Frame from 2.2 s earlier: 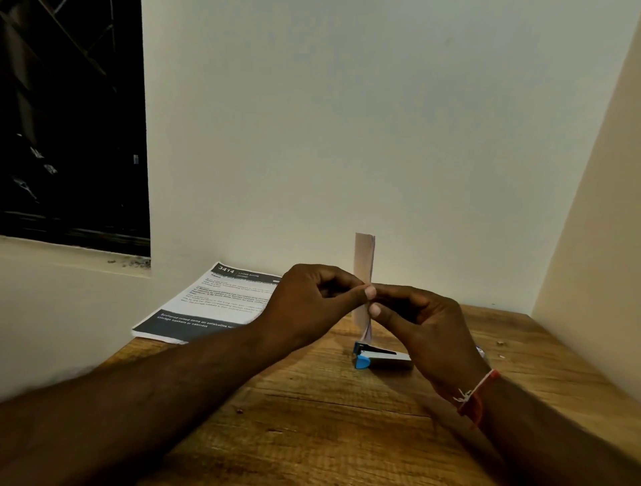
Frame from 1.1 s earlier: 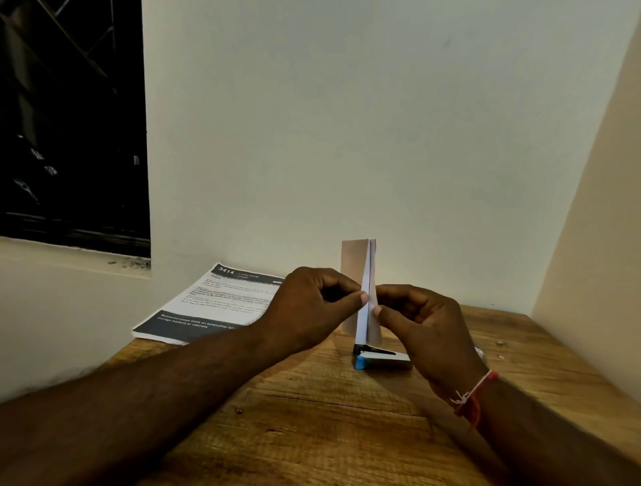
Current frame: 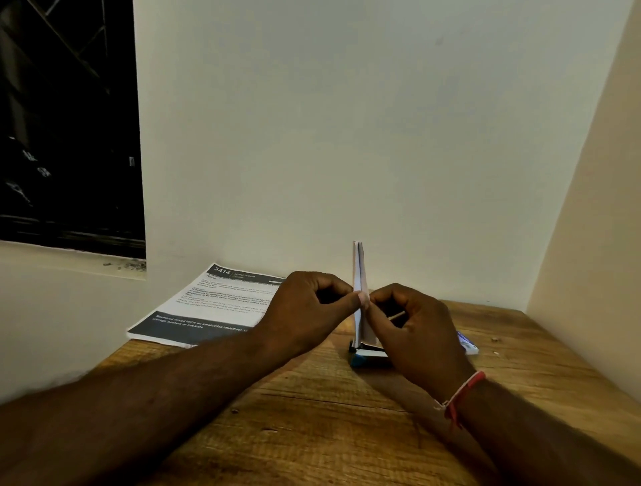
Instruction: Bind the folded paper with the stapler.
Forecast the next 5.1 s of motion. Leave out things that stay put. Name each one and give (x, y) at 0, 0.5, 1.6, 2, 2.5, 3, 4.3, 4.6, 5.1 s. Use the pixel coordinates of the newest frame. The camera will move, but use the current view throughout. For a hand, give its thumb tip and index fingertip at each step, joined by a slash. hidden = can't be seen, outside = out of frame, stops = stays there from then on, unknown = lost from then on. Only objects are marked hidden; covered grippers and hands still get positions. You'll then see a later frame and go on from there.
folded white paper: (360, 293) (360, 302) (359, 313) (359, 315) (361, 302) (363, 299) (376, 268) (372, 264) (368, 263)
left hand: (359, 295)/(359, 302) (358, 294)/(357, 296) (361, 292)/(359, 297) (363, 297)/(360, 298) (356, 306)/(356, 311) (356, 301)/(356, 307) (361, 306)/(354, 293) (356, 302)/(351, 288) (344, 289)/(346, 278)
right hand: (363, 300)/(363, 311) (365, 294)/(363, 299) (376, 287)/(371, 297) (380, 286)/(375, 296) (366, 300)/(362, 314) (367, 302)/(364, 310) (372, 295)/(377, 281) (386, 287)/(379, 294) (416, 274)/(406, 281)

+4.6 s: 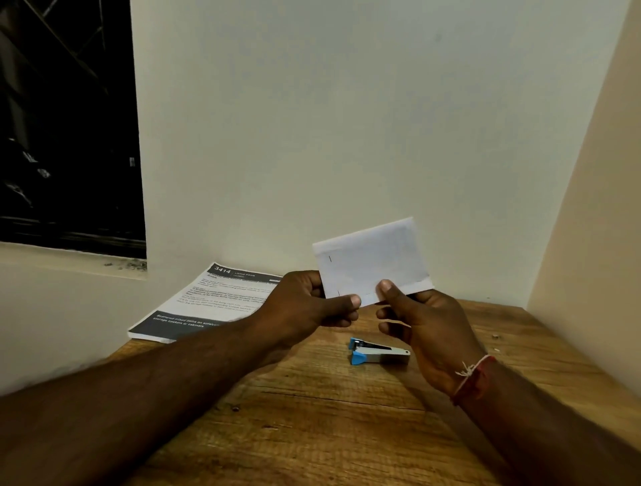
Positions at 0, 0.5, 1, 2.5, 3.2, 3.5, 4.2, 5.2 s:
folded white paper: (372, 263) (367, 261) (366, 267) (372, 257) (391, 265) (391, 263) (392, 262) (370, 260)
small blue and silver stapler: (379, 353) (379, 353) (379, 353) (377, 324) (372, 319) (371, 319) (373, 318) (381, 343)
left hand: (356, 300)/(351, 286) (344, 287)/(346, 277) (338, 296)/(336, 276) (336, 278)/(333, 277) (349, 287)/(346, 286) (350, 286)/(347, 284) (351, 288)/(349, 282) (333, 277)/(330, 289)
right hand: (386, 285)/(379, 291) (416, 272)/(405, 279) (417, 271)/(406, 280) (367, 300)/(359, 302) (364, 303)/(359, 305) (363, 305)/(361, 302) (365, 308)/(365, 302) (353, 358)/(358, 338)

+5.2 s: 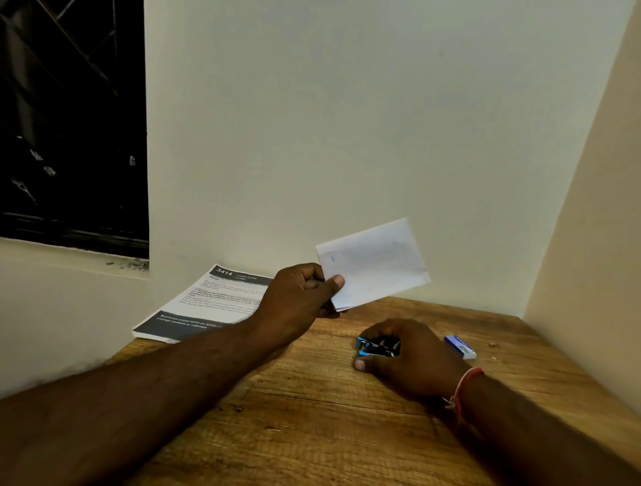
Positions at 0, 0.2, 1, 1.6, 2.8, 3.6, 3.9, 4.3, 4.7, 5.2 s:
folded white paper: (373, 265) (374, 268) (383, 267) (380, 267) (379, 283) (375, 282) (376, 286) (377, 286) (363, 290) (365, 301)
left hand: (336, 280)/(332, 292) (340, 283)/(336, 299) (348, 285)/(352, 294) (348, 291)/(350, 295) (352, 298)/(353, 301) (354, 296)/(358, 302) (358, 301)/(361, 300) (355, 297)/(358, 301) (355, 293)/(354, 295) (357, 298)/(357, 303)
right hand: (354, 362)/(358, 342) (350, 335)/(354, 324) (363, 311)/(362, 303) (367, 301)/(367, 304) (367, 305)/(362, 309) (366, 308)/(366, 306) (367, 302)/(364, 308) (371, 306)/(367, 311) (363, 315)/(362, 322) (372, 300)/(368, 309)

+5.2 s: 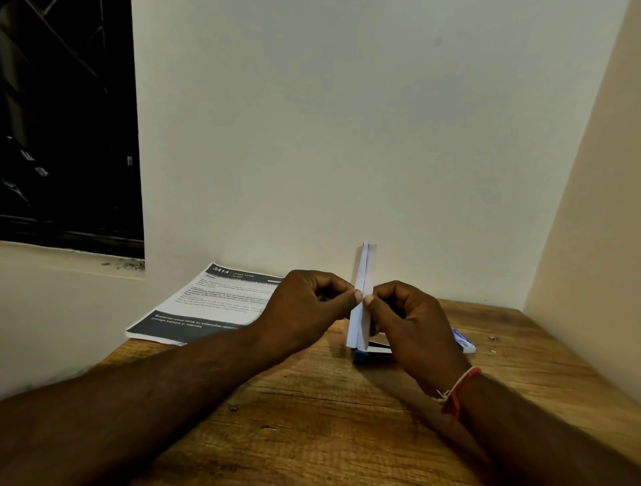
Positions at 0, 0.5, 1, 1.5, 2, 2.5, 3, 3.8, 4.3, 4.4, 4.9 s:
folded white paper: (362, 298) (358, 311) (357, 317) (352, 303) (345, 325) (357, 319) (364, 313) (373, 304) (366, 289) (380, 325) (305, 271)
left hand: (354, 294)/(354, 299) (351, 285)/(351, 291) (354, 278)/(355, 282) (342, 262)/(345, 273) (335, 261)/(335, 272) (342, 274)/(334, 290) (348, 294)/(337, 306) (340, 316)/(337, 315) (359, 308)/(368, 320) (362, 319)/(362, 310) (289, 275)/(287, 258)
right hand: (369, 296)/(365, 305) (363, 294)/(364, 305) (365, 293)/(364, 303) (393, 270)/(386, 275) (381, 289)/(383, 306) (391, 283)/(393, 303) (399, 281)/(398, 299) (413, 274)/(406, 287) (400, 285)/(386, 279) (392, 293)/(387, 288) (360, 327)/(363, 315)

